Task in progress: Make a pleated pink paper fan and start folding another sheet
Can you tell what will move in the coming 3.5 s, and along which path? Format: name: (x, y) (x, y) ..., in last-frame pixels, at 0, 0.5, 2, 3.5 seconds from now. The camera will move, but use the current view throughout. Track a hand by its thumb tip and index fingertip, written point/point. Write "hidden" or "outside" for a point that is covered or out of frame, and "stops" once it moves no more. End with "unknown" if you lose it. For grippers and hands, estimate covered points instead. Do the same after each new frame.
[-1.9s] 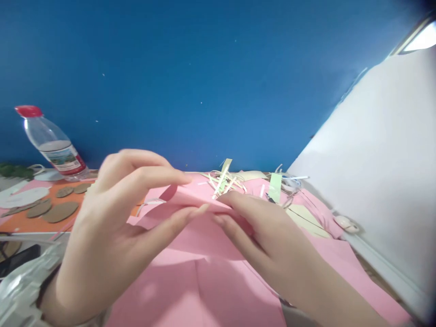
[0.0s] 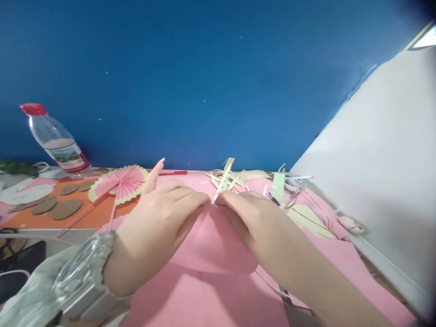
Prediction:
pink paper sheet: (208, 236) (215, 238) (200, 249) (200, 227)
left hand: (198, 202)/(207, 204) (192, 201)/(198, 205) (192, 207)/(181, 226) (191, 195)/(177, 210)
right hand: (231, 207)/(228, 222) (241, 204)/(236, 220) (225, 206)/(209, 209) (260, 173)/(252, 177)

